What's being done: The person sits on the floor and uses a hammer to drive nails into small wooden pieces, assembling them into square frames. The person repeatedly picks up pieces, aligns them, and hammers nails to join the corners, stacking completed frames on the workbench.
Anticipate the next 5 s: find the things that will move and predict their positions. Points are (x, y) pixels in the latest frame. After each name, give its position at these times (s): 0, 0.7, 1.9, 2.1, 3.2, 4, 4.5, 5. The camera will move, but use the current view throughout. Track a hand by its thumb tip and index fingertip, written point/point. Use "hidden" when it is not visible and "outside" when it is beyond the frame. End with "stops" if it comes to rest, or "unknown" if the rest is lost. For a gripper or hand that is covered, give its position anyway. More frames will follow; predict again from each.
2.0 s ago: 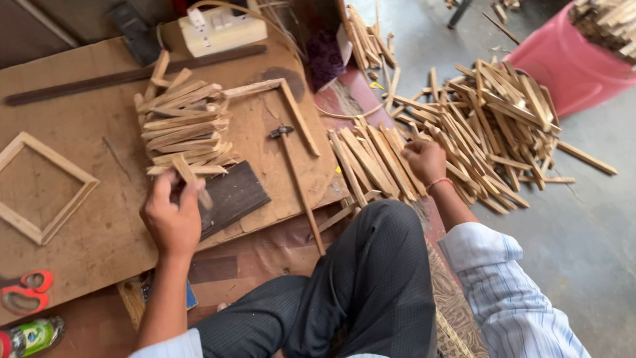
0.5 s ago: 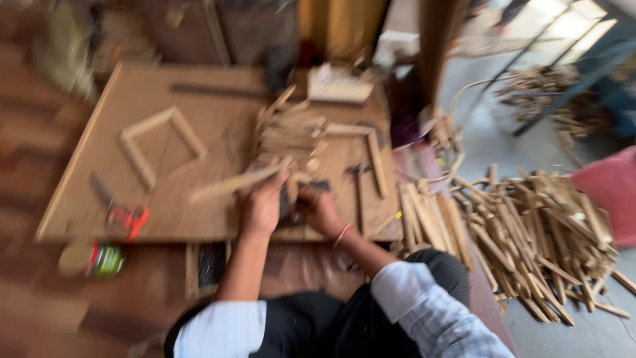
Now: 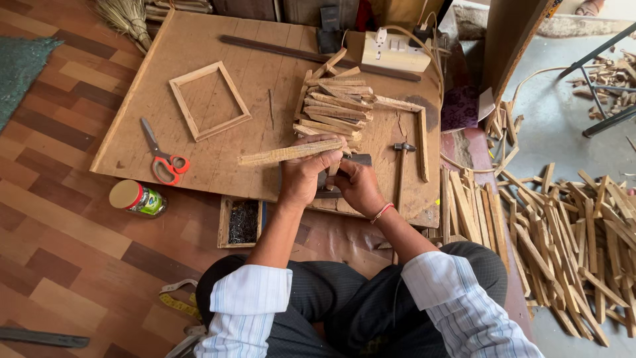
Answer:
wooden-handled hammer: (400, 189) (400, 189) (429, 135) (413, 149) (403, 170) (381, 215) stops
L-shaped wooden half frame: (420, 115) (420, 115) (420, 115) (420, 115) (420, 115) (423, 116) (336, 181) (334, 179)
short wooden stick: (290, 152) (285, 152) (294, 155) (294, 155) (293, 154) (324, 112) (325, 140) (298, 141)
short wooden stick: (333, 171) (331, 173) hidden hidden hidden (316, 183) (272, 185) (263, 175)
left hand: (335, 153)/(336, 139) (331, 147)/(326, 139) (340, 147)/(333, 143) (340, 146)/(327, 145) (337, 147)/(331, 141) (297, 131)/(320, 132) (281, 137)/(290, 157) (325, 163)/(317, 155)
right hand: (328, 179)/(332, 177) (350, 183)/(354, 163) (470, 225)/(472, 206) (471, 228)/(470, 207) (447, 236)/(444, 226) (455, 130)/(454, 131) (362, 148)/(363, 133) (338, 148)/(342, 136)

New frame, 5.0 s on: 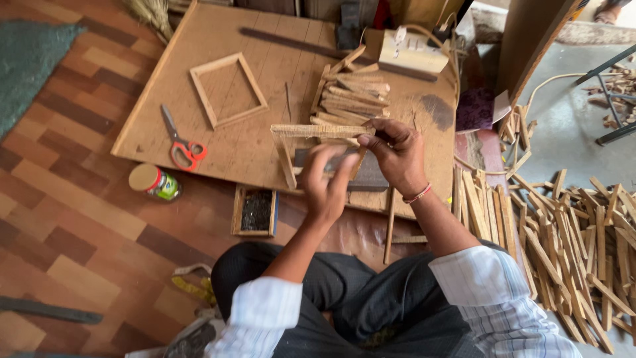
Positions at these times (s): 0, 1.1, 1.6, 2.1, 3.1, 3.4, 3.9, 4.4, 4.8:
wooden-handled hammer: (391, 211) (391, 211) (391, 211) (391, 211) (476, 110) (467, 123) (444, 132) (413, 199) (413, 209)
L-shaped wooden half frame: (350, 171) (357, 164) (358, 164) (360, 166) (357, 166) (356, 166) (358, 164) (355, 161) (377, 107)
short wooden stick: (320, 130) (317, 127) (318, 126) (323, 123) (323, 128) (322, 128) (323, 128) (295, 115) (355, 164)
short wooden stick: (284, 162) (288, 146) (286, 146) (290, 149) (285, 158) (284, 157) (286, 161) (272, 148) (285, 131)
left hand: (347, 152)/(339, 145) (362, 134)/(364, 121) (363, 133)/(365, 122) (369, 129)/(367, 122) (370, 126)/(365, 124) (370, 125)/(363, 123) (370, 128)/(364, 124) (366, 127)/(366, 128) (305, 105)/(321, 101)
right hand: (359, 138)/(364, 128) (354, 150)/(360, 147) (353, 150)/(359, 146) (383, 220)/(401, 213) (495, 192)/(499, 176) (493, 210)/(490, 187) (478, 199)/(479, 185) (408, 214)/(401, 216) (383, 162)/(392, 153)

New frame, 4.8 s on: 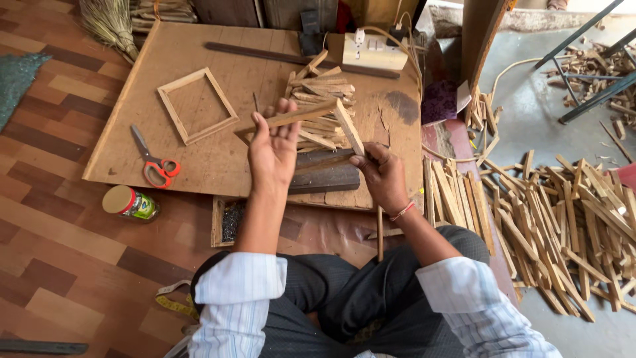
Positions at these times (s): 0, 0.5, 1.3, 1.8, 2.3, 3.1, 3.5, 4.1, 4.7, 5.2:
wooden-handled hammer: (380, 211) (380, 211) (380, 211) (380, 211) (379, 187) (412, 114) (378, 148) (387, 173) (380, 194) (380, 194)
L-shaped wooden half frame: (333, 107) (269, 116) (258, 129) (257, 132) (261, 140) (268, 145) (264, 145) (254, 115) (168, 82) (186, 75)
short wooden stick: (320, 164) (308, 176) (308, 168) (309, 168) (274, 178) (275, 185) (275, 183) (279, 175) (218, 112) hidden
short wooden stick: (248, 139) (326, 162) (325, 161) (325, 161) (324, 155) (323, 157) (322, 156) hidden hidden hidden
left hand: (264, 112)/(279, 107) (305, 124)/(310, 117) (325, 135)/(326, 122) (325, 131)/(323, 121) (328, 130)/(319, 128) (332, 126)/(326, 125) (329, 126)/(322, 125) (323, 103)/(326, 131) (215, 114)/(208, 88) (297, 113)/(309, 100)
right hand: (348, 160)/(356, 150) (319, 149)/(325, 143) (318, 149)/(323, 141) (316, 148)/(324, 140) (377, 214)/(384, 205) (441, 186)/(442, 166) (419, 201)/(418, 189) (394, 205)/(390, 213) (391, 196)/(391, 192) (479, 197)/(484, 196)

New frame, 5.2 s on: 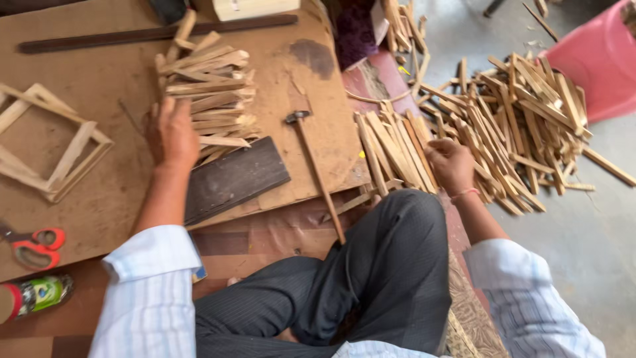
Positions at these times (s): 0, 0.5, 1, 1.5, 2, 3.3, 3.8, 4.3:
wooden-handled hammer: (317, 174) (317, 174) (317, 174) (317, 174) (317, 174) (314, 166) (299, 142) (294, 142)
short wooden stick: hidden (194, 127) (214, 171) (177, 187) (183, 173) (159, 172) (170, 161) (164, 161)
short wooden stick: hidden hidden (409, 115) (256, 180) (247, 169) (217, 177) (222, 172) (222, 178)
left hand: (182, 116)/(189, 93) (232, 159)/(232, 149) (269, 190)/(266, 191) (229, 193)/(213, 182) (221, 173)/(214, 158) (190, 162)/(182, 154) (201, 155)/(194, 150) (200, 153)/(193, 152)
right hand: (422, 145)/(427, 140) (404, 159)/(406, 159) (428, 152)/(426, 150) (274, 166)/(266, 159) (234, 180)/(226, 170) (311, 193)/(324, 186) (369, 208)/(366, 186) (368, 209)/(355, 189)

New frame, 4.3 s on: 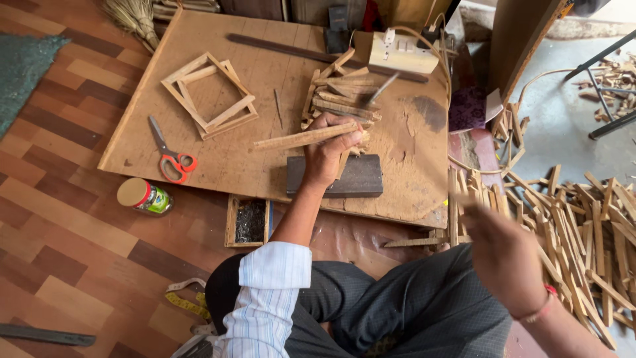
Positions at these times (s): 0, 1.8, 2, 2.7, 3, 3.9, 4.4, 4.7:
wooden-handled hammer: (422, 154) (391, 197) stops
short wooden stick: (305, 136) (310, 163) (345, 133) (408, 109) stops
short wooden stick: (343, 164) (363, 194) (387, 170) (432, 145) stops
short wooden stick: hidden hidden hidden hidden (348, 126) (303, 131) (305, 142) (296, 140)
short wooden stick: hidden hidden hidden hidden hidden (371, 153) (347, 160) (338, 158)
left hand: (355, 133)/(348, 131) (357, 155)/(358, 149) (361, 157)/(358, 153) (341, 120)/(353, 114) (344, 134)/(346, 121) (342, 149)/(338, 140) (352, 145)/(346, 132) (341, 143)/(341, 129)
right hand: (471, 224)/(465, 204) (383, 226)/(374, 224) (396, 207)/(393, 205) (499, 174)/(498, 172) (472, 217)/(475, 218) (350, 169)/(352, 160) (334, 165)/(334, 160) (330, 166)/(344, 165)

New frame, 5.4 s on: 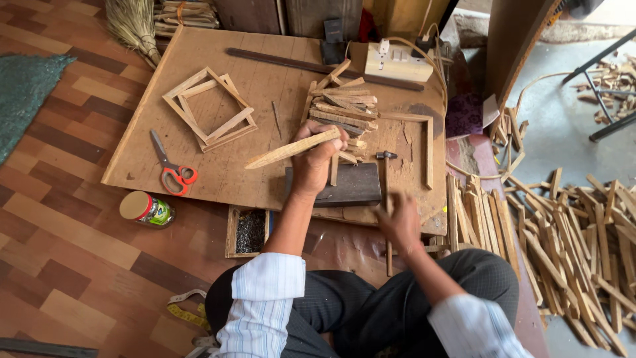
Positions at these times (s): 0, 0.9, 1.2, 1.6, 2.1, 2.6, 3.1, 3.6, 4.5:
wooden-handled hammer: (387, 199) (402, 160) (398, 162) (416, 154) (403, 160) (411, 169) (401, 200) stops
short wooden stick: (404, 117) (404, 117) (404, 117) (404, 117) (404, 117) (404, 117) (404, 117) (399, 124) (318, 190)
short wooden stick: (429, 153) (429, 153) (429, 153) (429, 153) (429, 153) (429, 153) (430, 148) (450, 125) (345, 178)
short wooden stick: (293, 148) (303, 143) (302, 143) (302, 144) (299, 145) (311, 105) (340, 101) (329, 125) (305, 146)
short wooden stick: (334, 170) (336, 172) (336, 172) (337, 172) (335, 172) (337, 156) (323, 163) (292, 172) (274, 174)
left hand: (337, 144)/(332, 136) (347, 143)/(344, 137) (347, 144)/(344, 140) (347, 142)/(343, 137) (344, 141)/(339, 134) (332, 134)/(340, 131) (302, 125)/(319, 135) (297, 136)/(302, 128) (321, 168)/(318, 159)
right hand: (366, 210)/(384, 190) (459, 211)/(454, 193) (459, 212)/(456, 191) (464, 208)/(465, 185) (452, 210)/(455, 191) (419, 209)/(410, 208) (427, 166)/(438, 160) (449, 124)/(450, 122) (342, 151)/(351, 140)

